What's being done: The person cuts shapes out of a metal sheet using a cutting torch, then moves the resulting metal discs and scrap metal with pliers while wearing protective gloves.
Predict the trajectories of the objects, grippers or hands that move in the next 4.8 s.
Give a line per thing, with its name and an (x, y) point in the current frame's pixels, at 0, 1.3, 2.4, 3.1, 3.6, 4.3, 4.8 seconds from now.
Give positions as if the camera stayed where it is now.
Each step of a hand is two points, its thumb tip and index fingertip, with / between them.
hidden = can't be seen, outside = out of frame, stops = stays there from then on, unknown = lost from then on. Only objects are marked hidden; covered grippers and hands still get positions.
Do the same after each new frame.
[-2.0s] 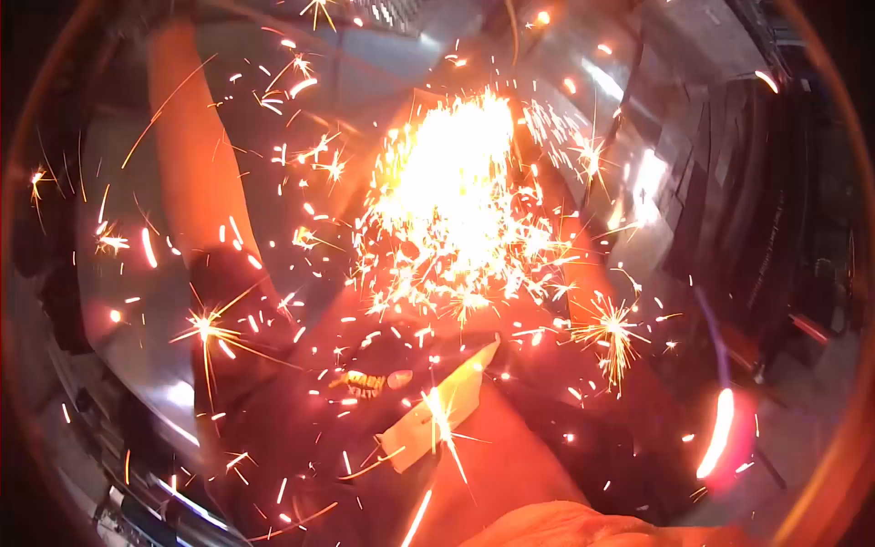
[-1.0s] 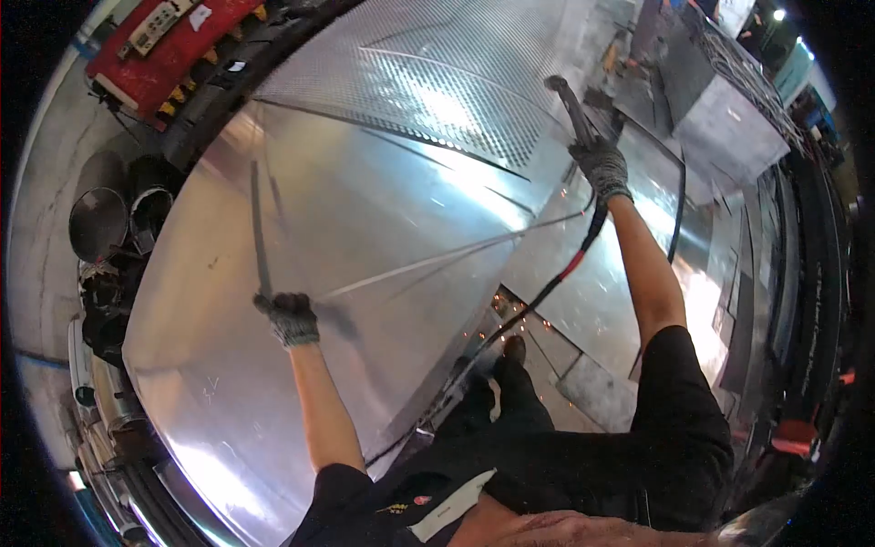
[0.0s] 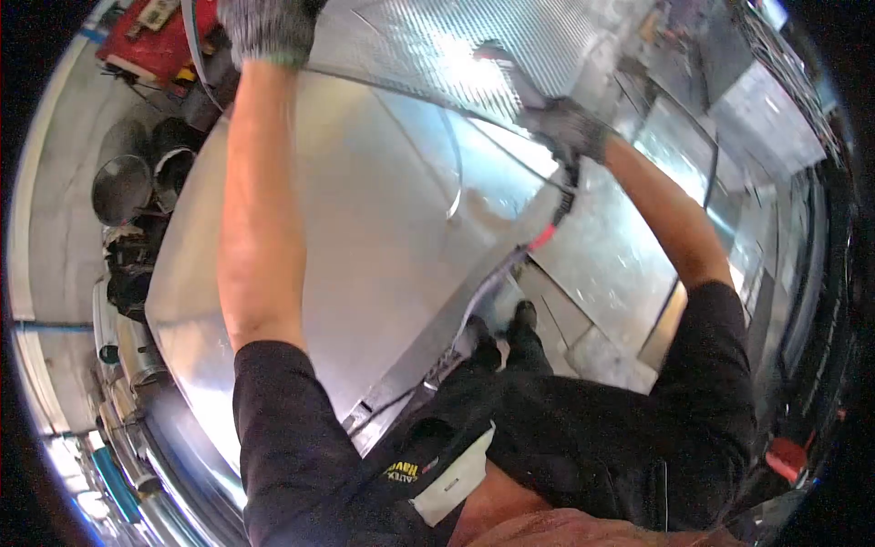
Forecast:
cutting torch with red-taped hose: (526, 93) (666, 388) (642, 316) (493, 325) (558, 298) (621, 317) (619, 326)
L-shaped metal scrap strip: (198, 62) (303, 222) stops
long thin wiry metal scrap strip: hidden (577, 273) (577, 273) (612, 311) (638, 320) (656, 296) (657, 300)
left hand: outside (481, 315)/(491, 304) (600, 358)/(608, 343) (498, 351)/(498, 347) (559, 325)/(558, 327) (626, 322)/(623, 329) (621, 336)/(625, 341)
right hand: (520, 115)/(541, 130) (655, 381)/(640, 387) (637, 321)/(619, 323) (582, 337)/(584, 344) (595, 391)/(592, 389) (599, 431)/(598, 433) (639, 454)/(638, 455)

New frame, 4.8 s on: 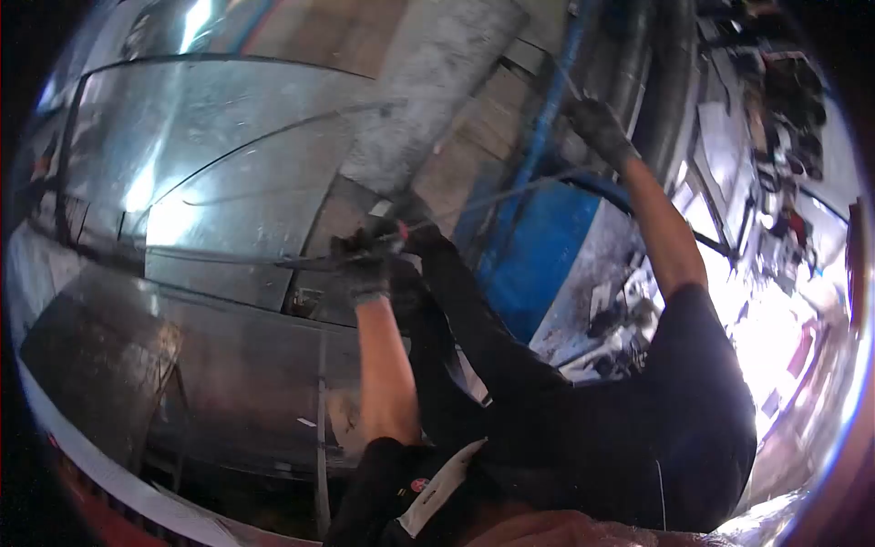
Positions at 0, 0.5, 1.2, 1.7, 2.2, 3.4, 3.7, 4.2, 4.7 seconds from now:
cutting torch with red-taped hose: (317, 263) (216, 442) outside outside outside outside outside outside outside
L-shaped metal scrap strip: (378, 535) (378, 535) (378, 535) (378, 535) (386, 536) outside outside outside (388, 538)
long thin wiry metal scrap strip: (232, 256) (156, 331) outside outside outside stops
left hand: (334, 239)/(342, 230) (268, 449)/(247, 411) outside outside outside outside outside outside outside
right hand: (577, 116)/(577, 112) (590, 223)/(585, 222) unknown

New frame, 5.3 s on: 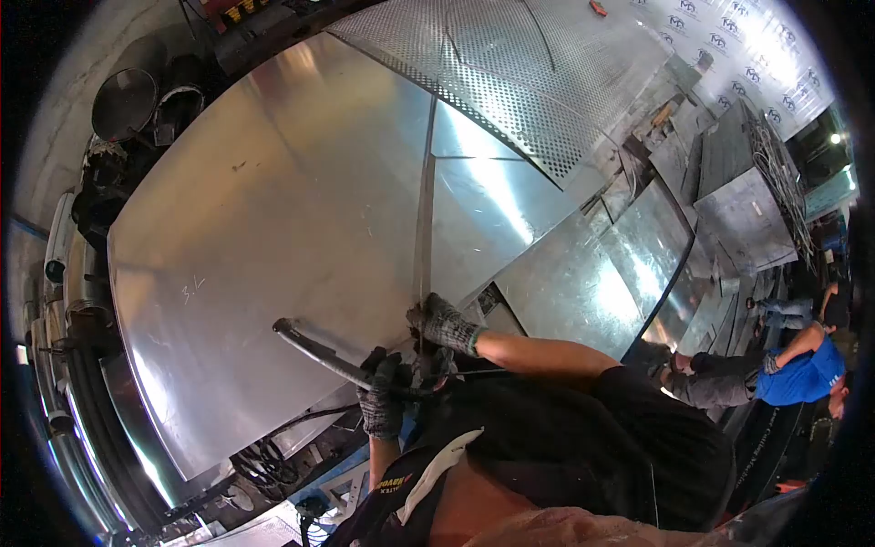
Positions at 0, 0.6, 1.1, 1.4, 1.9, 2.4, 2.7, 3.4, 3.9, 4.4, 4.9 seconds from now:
cutting torch with red-taped hose: (328, 358) (290, 383) (267, 423) (240, 466) (263, 527) (234, 479) (234, 463) hidden hidden hidden hidden
L-shaped metal scrap strip: (424, 260) (532, 347) hidden hidden hidden hidden hidden hidden hidden hidden hidden
left hand: (392, 367)/(384, 353) (342, 390)/(338, 377) (323, 424)/(315, 414) (314, 455)/(312, 452) (202, 535)/(196, 524) (183, 495)/(188, 488) (203, 480)/(213, 479) outside outside outside unknown
right hand: (410, 312)/(424, 314) (529, 266)/(521, 243) outside (403, 50)/(417, 36) (321, 427)/(305, 413) (294, 419)/(285, 407) (271, 403)/(275, 400) (264, 406)/(266, 404) (202, 456)/(198, 445) (171, 417)/(170, 412) (160, 482)/(154, 477)

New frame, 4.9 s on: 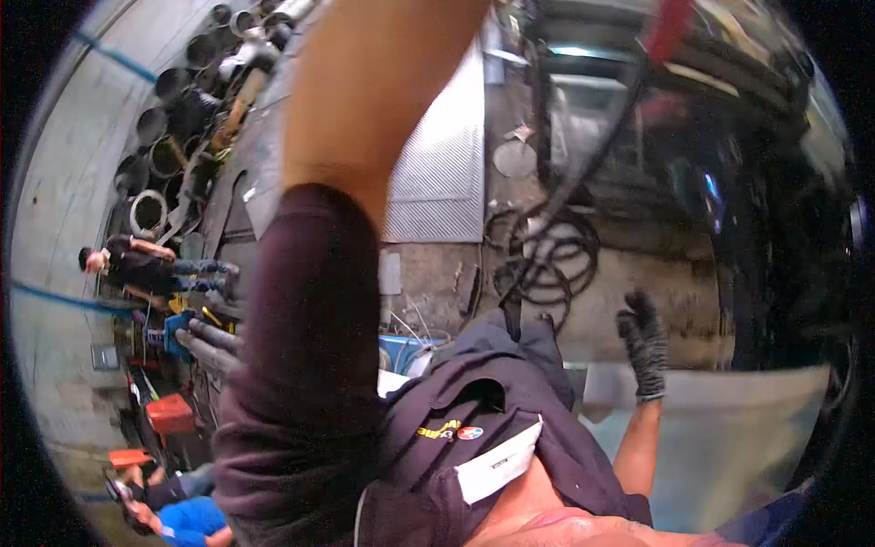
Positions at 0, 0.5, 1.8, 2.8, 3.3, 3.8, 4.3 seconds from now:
cutting torch with red-taped hose: hidden (288, 7) outside (452, 0) hidden hidden hidden
left hand: outside outside outside outside/(452, 5) (369, 30)/(376, 35) (185, 94)/(178, 97) (223, 120)/(221, 127)
right hand: (624, 323)/(640, 293) (506, 161)/(519, 148) outside outside outside (286, 58)/(287, 62) (293, 77)/(298, 80)

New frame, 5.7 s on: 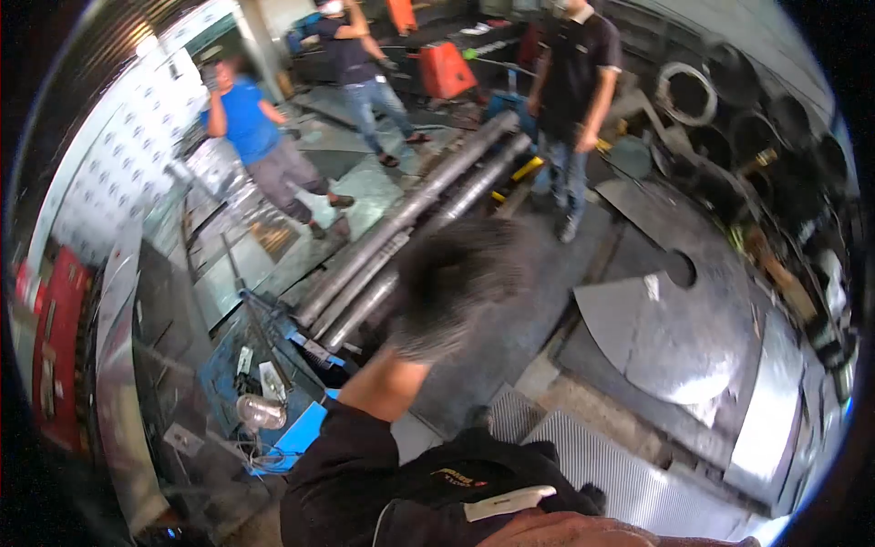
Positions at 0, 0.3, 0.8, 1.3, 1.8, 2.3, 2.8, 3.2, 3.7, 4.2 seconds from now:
left hand: (486, 267)/(495, 231) (545, 305)/(545, 298) (483, 400)/(481, 405) (531, 373)/(527, 375) (529, 310)/(523, 313) (470, 283)/(470, 288) (482, 272)/(483, 276) (487, 272)/(486, 276) (507, 273)/(506, 279) (520, 259)/(516, 265)
right hand: (589, 474)/(583, 479) (611, 438)/(606, 446) (668, 414)/(663, 421) (675, 398)/(669, 405) (648, 344)/(644, 351) (627, 313)/(621, 318) (610, 355)/(616, 353) (639, 320)/(633, 328) (641, 356)/(634, 364) (635, 339)/(630, 347)

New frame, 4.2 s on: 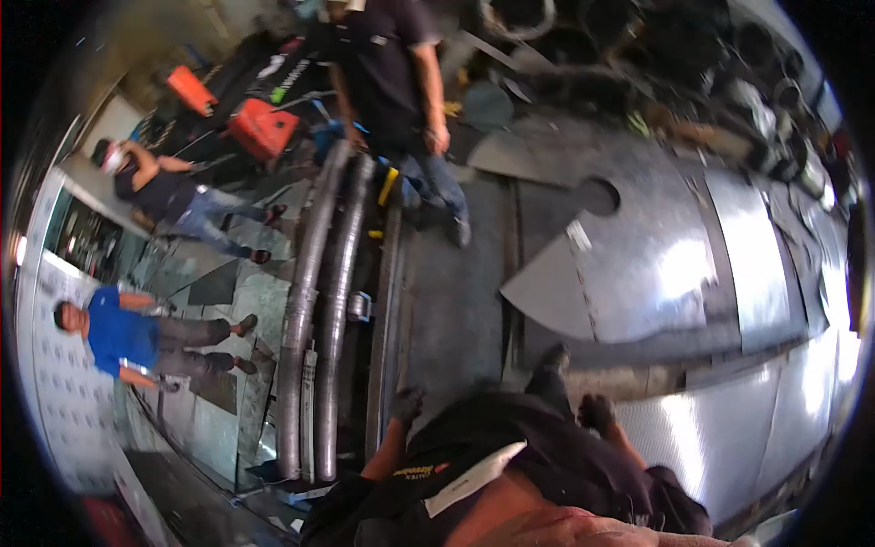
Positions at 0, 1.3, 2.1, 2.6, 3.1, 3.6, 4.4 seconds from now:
left hand: (420, 389)/(420, 389) (403, 396)/(410, 402) (417, 404)/(418, 407) (423, 375)/(427, 379) (439, 372)/(442, 379) (429, 393)/(432, 399) (452, 355)/(451, 361)
right hand: (586, 393)/(584, 401) (563, 383)/(563, 386) (565, 393)/(568, 394) (579, 425)/(582, 415) (598, 367)/(594, 373) (586, 387)/(582, 397) (575, 452)/(567, 450)

